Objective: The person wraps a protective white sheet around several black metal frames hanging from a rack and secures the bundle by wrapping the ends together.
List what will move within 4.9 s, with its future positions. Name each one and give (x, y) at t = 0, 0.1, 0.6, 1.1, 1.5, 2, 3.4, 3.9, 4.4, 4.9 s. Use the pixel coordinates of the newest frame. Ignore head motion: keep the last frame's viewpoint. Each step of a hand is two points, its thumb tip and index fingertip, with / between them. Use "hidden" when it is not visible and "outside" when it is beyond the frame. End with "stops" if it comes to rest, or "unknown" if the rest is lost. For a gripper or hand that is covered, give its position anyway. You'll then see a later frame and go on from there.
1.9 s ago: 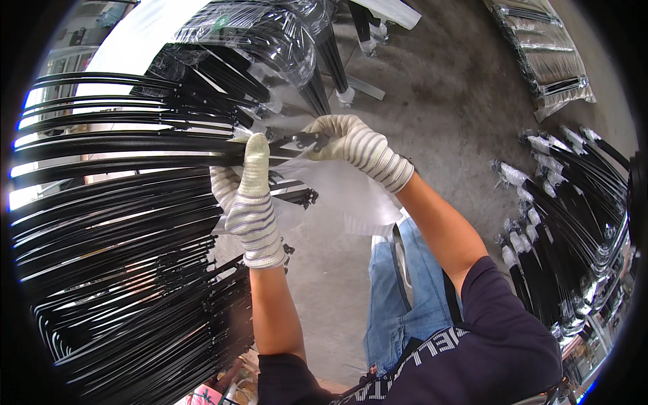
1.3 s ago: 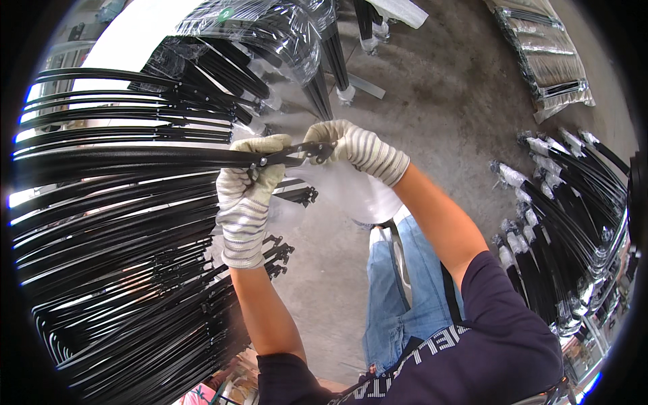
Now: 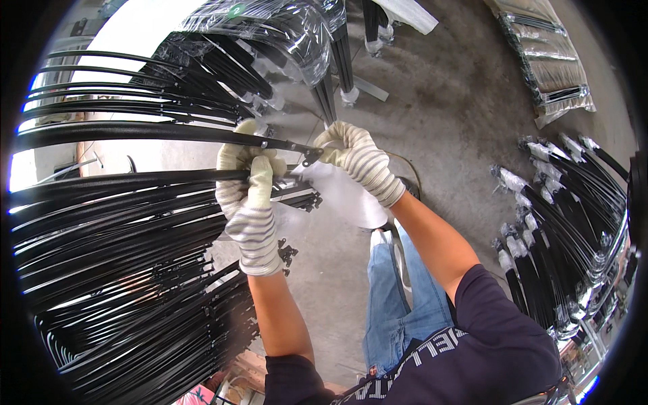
bundle of black metal frames: (127, 202) (126, 204) (116, 206) (118, 214) (122, 200) (128, 211) (70, 162) (93, 189) (112, 207) (113, 198)
white protective foam sheet: (339, 197) (342, 195) (356, 176) (359, 214) (327, 223) (328, 219) (281, 256) (254, 272) (287, 248) (282, 230)
left hand: (265, 155)/(250, 130) (266, 154)/(257, 126) (255, 152)/(265, 149) (206, 254)/(202, 235) (238, 198)/(240, 183) (290, 216)/(274, 194) (252, 212)/(235, 160) (229, 230)/(221, 188) (224, 238)/(220, 226) (211, 204)/(199, 193)
right hand: (320, 157)/(319, 144) (316, 154)/(316, 141) (298, 142)/(296, 132) (271, 164)/(247, 145) (260, 157)/(245, 148) (252, 173)/(241, 162) (245, 308)/(242, 279) (234, 320)/(207, 297) (214, 279)/(216, 276) (239, 166)/(217, 160)

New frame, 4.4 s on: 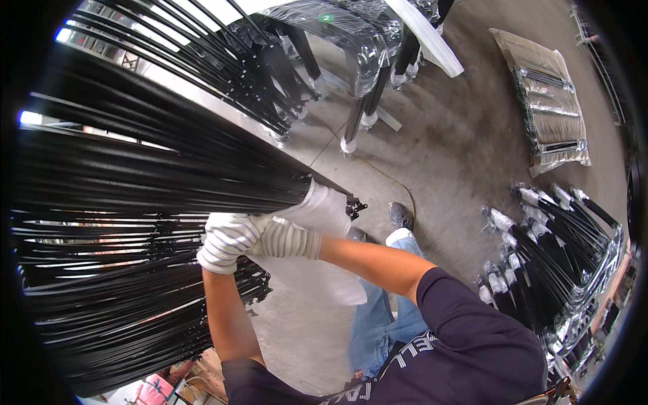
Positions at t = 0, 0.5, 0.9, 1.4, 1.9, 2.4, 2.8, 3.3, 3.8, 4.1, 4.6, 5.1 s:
bundle of black metal frames: (152, 152) (161, 141) (168, 140) (185, 124) (187, 140) (182, 167) (180, 175) (191, 178) (194, 135) (227, 117) (289, 81) (213, 112)
white protective foam sheet: (316, 228) (317, 210) (334, 190) (364, 179) (363, 186) (369, 191) (351, 198) (329, 204) (327, 175) (331, 176) (343, 176) (358, 185)
left hand: (257, 210)/(257, 198) (255, 175)/(245, 163) (334, 118)/(322, 70) (363, 89)/(368, 55) (362, 105)/(357, 76) (337, 210)/(315, 180) (346, 214)/(317, 199) (336, 244)/(318, 245) (308, 201)/(313, 190) (316, 198)/(320, 173) (343, 141)/(346, 125) (351, 129)/(355, 110)
right hand: (240, 246)/(240, 244) (297, 146)/(273, 138) (305, 144)/(283, 112) (343, 114)/(358, 56) (406, 189)/(373, 123) (420, 215)/(416, 208) (414, 239)/(412, 232) (325, 232)/(311, 221) (375, 234)/(368, 219) (339, 186)/(316, 146) (340, 194)/(330, 144) (373, 145)/(353, 134)

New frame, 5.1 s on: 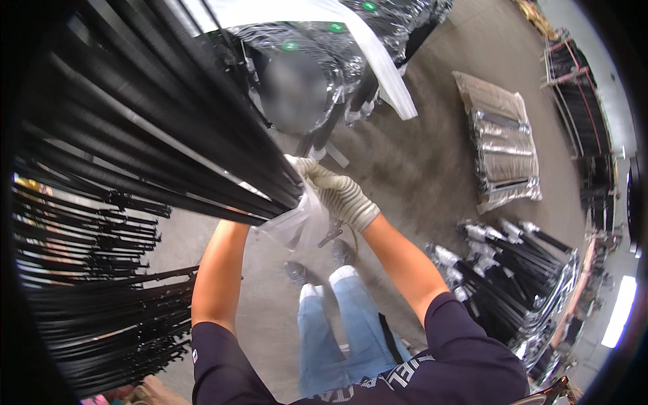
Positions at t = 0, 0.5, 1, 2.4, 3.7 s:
bundle of black metal frames: (162, 127) (134, 199) (116, 216) (116, 197) (122, 196)
white protective foam sheet: (299, 223) (285, 232) (266, 243) (259, 234) (267, 234)
left hand: (298, 163)/(304, 144) (327, 160)/(349, 152) (280, 253)/(266, 235) (282, 234)/(269, 222) (270, 239)/(254, 215)
right hand: (319, 182)/(299, 169) (309, 215)/(301, 198) (340, 201)/(321, 193) (319, 231)/(313, 216) (337, 236)/(328, 220)

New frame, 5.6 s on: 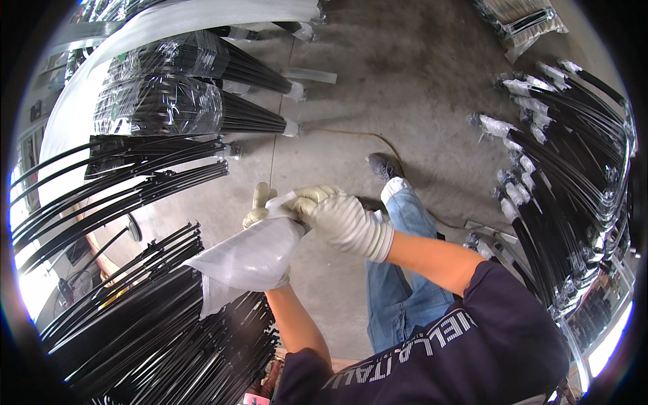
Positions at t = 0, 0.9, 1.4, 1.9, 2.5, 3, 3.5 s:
bundle of black metal frames: (137, 319) (140, 317) (136, 309) (137, 322) (131, 319) (126, 314) (133, 285)
white protective foam sheet: (248, 258) (247, 252) (243, 246) (248, 260) (241, 256) (244, 252) (256, 214)
left hand: (252, 217)/(261, 196) (269, 220)/(262, 214) (259, 216)/(253, 208) (274, 231)/(272, 223) (266, 234)/(266, 218) (268, 227)/(262, 201) (283, 224)/(274, 209)
right hand: (299, 216)/(291, 204) (301, 220)/(293, 202) (298, 217)/(285, 201) (294, 226)/(284, 214) (306, 216)/(289, 202) (363, 159)/(352, 145) outside

